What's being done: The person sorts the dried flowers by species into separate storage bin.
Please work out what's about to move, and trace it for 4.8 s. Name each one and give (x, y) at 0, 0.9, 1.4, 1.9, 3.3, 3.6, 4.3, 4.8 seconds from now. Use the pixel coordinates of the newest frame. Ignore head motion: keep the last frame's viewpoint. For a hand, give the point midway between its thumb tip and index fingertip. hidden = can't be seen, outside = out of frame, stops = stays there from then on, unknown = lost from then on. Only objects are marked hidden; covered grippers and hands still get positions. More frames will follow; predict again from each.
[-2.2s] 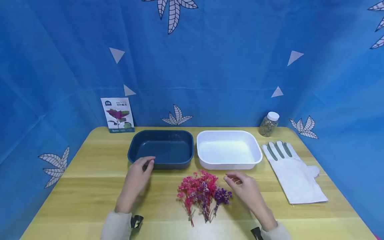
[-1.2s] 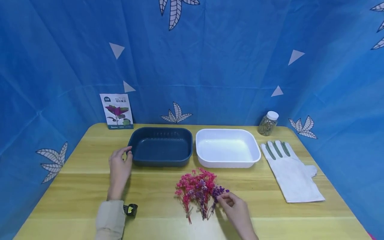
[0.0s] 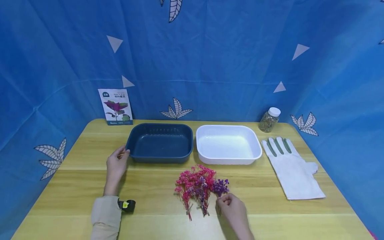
purple dried flower sprig: (221, 188) (229, 178) (211, 149) (181, 132) (157, 151) stops
right hand: (220, 200) (229, 188) (214, 161) (187, 143) (182, 139) (192, 147) (204, 179) (207, 187)

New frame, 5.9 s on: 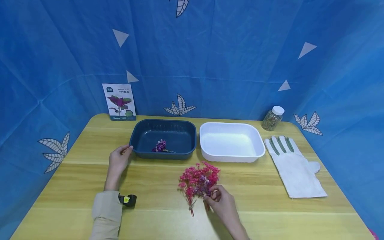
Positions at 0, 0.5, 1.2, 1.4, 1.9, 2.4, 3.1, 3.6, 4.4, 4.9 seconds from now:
purple dried flower sprig: (203, 187) (206, 185) (198, 160) (192, 147) (176, 128) (174, 135) stops
right hand: (208, 194) (208, 193) (201, 166) (196, 155) (181, 134) (177, 133) (182, 130) (205, 140) (220, 172) (222, 183)

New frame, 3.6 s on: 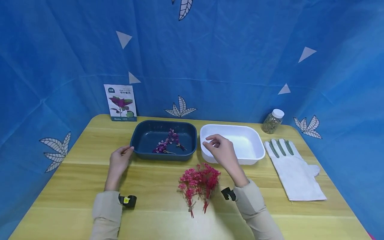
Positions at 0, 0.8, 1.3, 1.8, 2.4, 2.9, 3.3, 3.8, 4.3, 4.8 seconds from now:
right hand: (206, 141) (220, 174) (222, 185) (214, 191) (212, 193) (216, 192) (217, 190) (219, 187) stops

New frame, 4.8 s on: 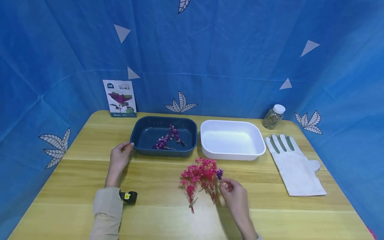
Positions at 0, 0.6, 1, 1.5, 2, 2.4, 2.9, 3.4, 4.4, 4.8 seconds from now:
purple dried flower sprig: (220, 175) (221, 173) (222, 172) (224, 170) (225, 168) (221, 164) (205, 153) (185, 135) (174, 143) (174, 143)
pink dried flower sprig: (208, 173) (210, 173) (208, 174) (210, 174) (211, 174) (219, 176) stops
right hand: (221, 183) (224, 181) (225, 181) (227, 178) (227, 177) (223, 175) (207, 161) (189, 143) (184, 133) (198, 132)

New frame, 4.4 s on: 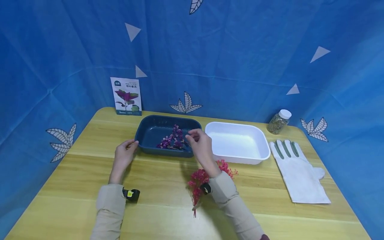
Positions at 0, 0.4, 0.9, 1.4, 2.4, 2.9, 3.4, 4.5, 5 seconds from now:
left hand: (138, 140) (138, 140) (138, 140) (136, 138) (175, 149) (188, 171) (193, 183) (197, 200) (196, 200)
right hand: (189, 134) (204, 133) (228, 136) (252, 144) (270, 152) stops

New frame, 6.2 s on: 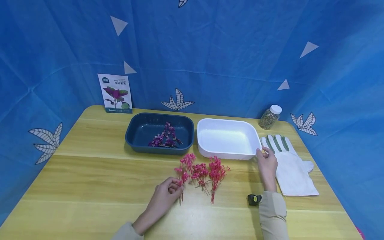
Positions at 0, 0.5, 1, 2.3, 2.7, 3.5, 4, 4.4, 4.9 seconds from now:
pink dried flower sprig: (185, 171) (193, 152) (205, 135) (210, 137) stops
left hand: (185, 185) (192, 166) (203, 147) (209, 140) (204, 151) (202, 177) (203, 182) (201, 182) (197, 184)

